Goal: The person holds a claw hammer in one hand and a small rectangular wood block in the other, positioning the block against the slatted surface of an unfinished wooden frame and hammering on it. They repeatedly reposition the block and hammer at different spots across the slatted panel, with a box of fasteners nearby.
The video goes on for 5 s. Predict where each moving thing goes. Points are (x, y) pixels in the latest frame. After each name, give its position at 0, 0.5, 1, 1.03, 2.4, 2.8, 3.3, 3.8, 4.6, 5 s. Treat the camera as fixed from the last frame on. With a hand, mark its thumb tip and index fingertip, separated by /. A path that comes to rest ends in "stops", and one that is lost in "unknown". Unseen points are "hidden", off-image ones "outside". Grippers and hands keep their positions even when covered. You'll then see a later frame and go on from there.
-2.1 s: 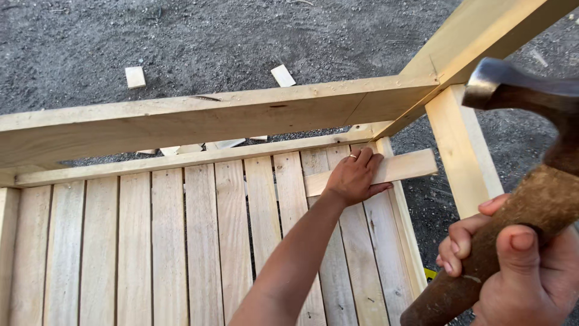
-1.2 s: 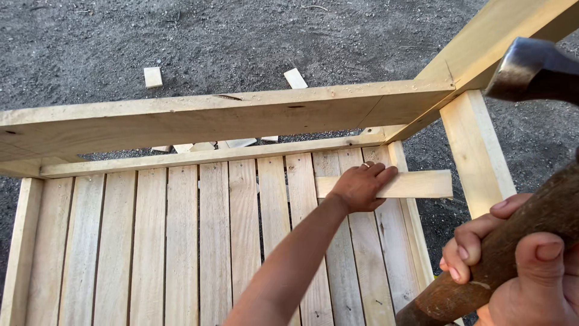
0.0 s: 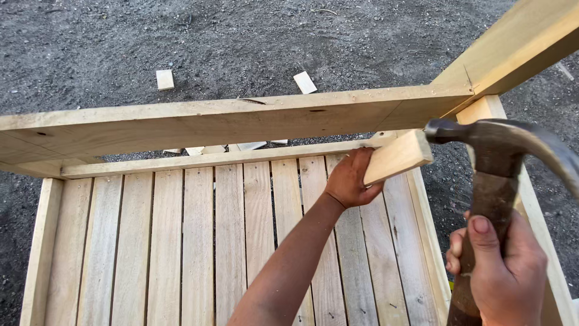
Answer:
claw hammer with wooden handle: (489, 213) (528, 212) (535, 239) (539, 227) (388, 206) (354, 196) (420, 192) (395, 196) (379, 227) (377, 227)
tapered pale wood block: (389, 160) (394, 183) (238, 161) (238, 164) (252, 176) (274, 175) (290, 179) (250, 185) (254, 174) (247, 174)
left hand: (381, 182)/(376, 151) (397, 206)/(389, 169) (273, 168)/(258, 147) (273, 170)/(258, 150) (246, 171)/(225, 157) (287, 164)/(287, 160) (273, 140)/(257, 133) (221, 174)/(218, 173) (238, 176)/(216, 168) (261, 154)/(222, 136)
right hand: (480, 218)/(471, 221) (548, 231)/(507, 222) (568, 253)/(512, 237) (553, 255)/(503, 239) (377, 201)/(374, 209) (305, 193)/(325, 173) (409, 193)/(408, 201) (385, 198)/(387, 209) (365, 209)/(368, 216) (366, 204)/(366, 214)

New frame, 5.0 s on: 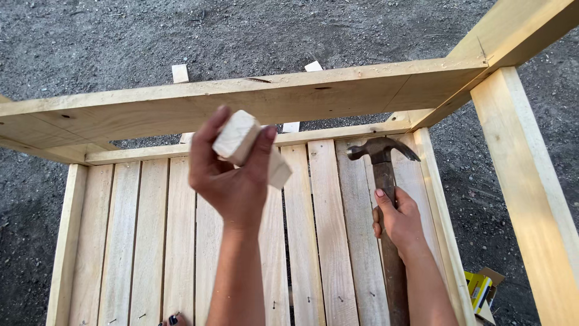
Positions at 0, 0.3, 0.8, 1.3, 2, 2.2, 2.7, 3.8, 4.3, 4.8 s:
claw hammer with wooden handle: (388, 213) (382, 228) (379, 223) (375, 210) (376, 189) (375, 189) (376, 196) (390, 187) (413, 177) (352, 203)
tapered pale wood block: (253, 151) (226, 163) (244, 163) (230, 220) (248, 236) (245, 237) (270, 164) (297, 156) (289, 150) (291, 149)
left hand: (268, 132)/(229, 114) (232, 135)/(207, 134) (255, 140)/(249, 136) (289, 191)/(287, 170) (299, 214)/(305, 178) (294, 195)/(288, 177) (245, 165)/(258, 141) (334, 171)/(317, 125) (307, 176)/(295, 137) (310, 175)/(295, 130)
right hand: (377, 189)/(377, 200) (378, 192)/(368, 203) (371, 190)/(363, 201) (360, 192)/(364, 200) (359, 177)/(371, 178) (359, 180)/(369, 186) (361, 187)/(368, 196) (353, 192)/(375, 180) (388, 187)/(402, 179) (341, 183)/(353, 187)

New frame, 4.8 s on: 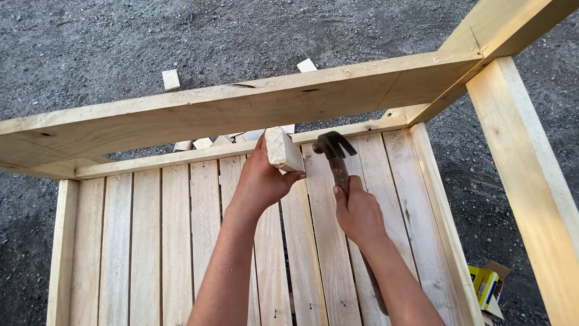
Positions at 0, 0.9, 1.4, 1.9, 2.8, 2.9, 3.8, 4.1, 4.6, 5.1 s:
claw hammer with wooden handle: (351, 204) (350, 200) (352, 197) (352, 203) (407, 208) (411, 210) (498, 214) (544, 244) outside (551, 239)
tapered pale wood block: (285, 152) (299, 147) (303, 147) (326, 154) (295, 192) (311, 186) (405, 155) (426, 156) (421, 156) (414, 155)
left hand: (306, 178)/(288, 133) (312, 176)/(288, 126) (311, 180)/(297, 135) (332, 159)/(318, 141) (314, 167)/(299, 163) (331, 166)/(313, 160) (402, 170)/(387, 141) (417, 173)/(412, 145) (415, 171)/(410, 146) (419, 178)/(392, 142)
right hand: (338, 184)/(351, 187) (336, 179)/(349, 183) (338, 178)/(349, 183) (338, 186)/(350, 190) (393, 191)/(396, 203) (399, 191)/(401, 202) (498, 207)/(482, 200) (538, 232)/(526, 230) (567, 235)/(545, 232) (547, 239)/(531, 235)

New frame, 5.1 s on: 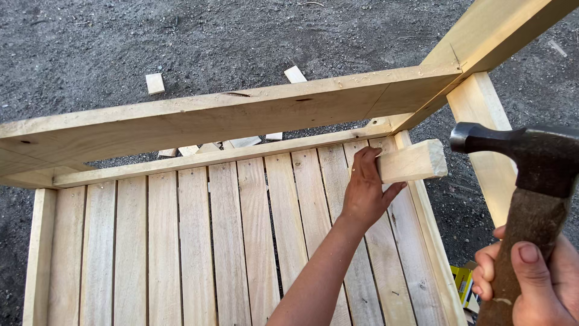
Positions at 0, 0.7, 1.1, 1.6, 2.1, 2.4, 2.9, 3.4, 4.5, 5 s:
claw hammer with wooden handle: (525, 240) (492, 255) (494, 256) (472, 259) (485, 246) (459, 256) (373, 239) (373, 216) (351, 214) (363, 216)
left hand: (404, 184)/(378, 149) (361, 204)/(351, 167) (348, 206)/(355, 171) (345, 205)/(356, 173) (387, 189)/(346, 147) (316, 210)/(319, 187) (320, 206)/(322, 184) (308, 201)/(304, 178) (299, 202)/(300, 184) (321, 200)/(309, 175)
right hand: (521, 240)/(507, 237) (476, 256)/(470, 249) (470, 254)/(477, 242) (456, 260)/(459, 248) (475, 252)/(470, 240) (440, 260)/(443, 241) (362, 238)/(368, 224) (362, 218)/(372, 206) (340, 187)/(353, 188) (354, 201)/(362, 208)

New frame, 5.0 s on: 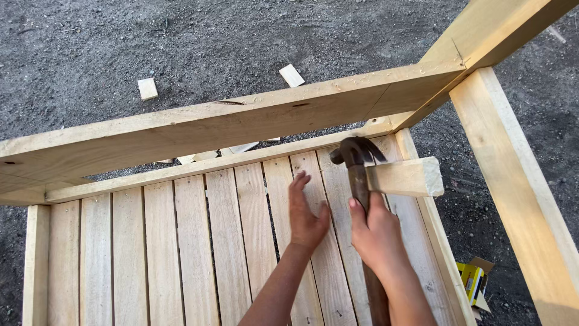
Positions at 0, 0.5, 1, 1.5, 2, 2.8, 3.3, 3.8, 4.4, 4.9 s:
claw hammer with wooden handle: (365, 217) (510, 236) (405, 237) (344, 236) (470, 223) outside outside outside outside outside
tapered pale wood block: (403, 177) (333, 143) (272, 219) (291, 217) (350, 164) (528, 313) (528, 308) (530, 307) outside outside
left hand: (322, 203)/(309, 178) (359, 151)/(351, 130) (275, 231)/(274, 205) (314, 228)/(299, 197) (339, 173)/(355, 158) outside/(540, 310) outside/(534, 309) outside/(558, 312) outside outside
right hand: (356, 203)/(365, 209) (507, 246)/(492, 230) (392, 222)/(392, 223) (324, 225)/(327, 227) (440, 210)/(449, 199) outside outside outside outside outside

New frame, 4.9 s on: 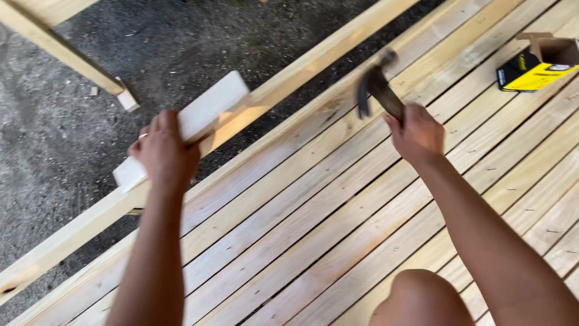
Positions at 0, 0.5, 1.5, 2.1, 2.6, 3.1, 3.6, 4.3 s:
claw hammer with wooden handle: (407, 122) (444, 193) (445, 198) (429, 196) (565, 214) outside stops
tapered pale wood block: (184, 129) (140, 142) (440, 129) (520, 144) (562, 125) outside stops
left hand: (197, 140)/(179, 119) (157, 151)/(147, 127) (436, 139)/(445, 119) (522, 157)/(515, 140) (573, 138)/(557, 117) outside outside (559, 127)/outside
right hand: (386, 115)/(402, 111) (410, 177)/(426, 169) (405, 183)/(415, 173) (404, 177)/(406, 169) (546, 204)/(554, 215) outside outside outside

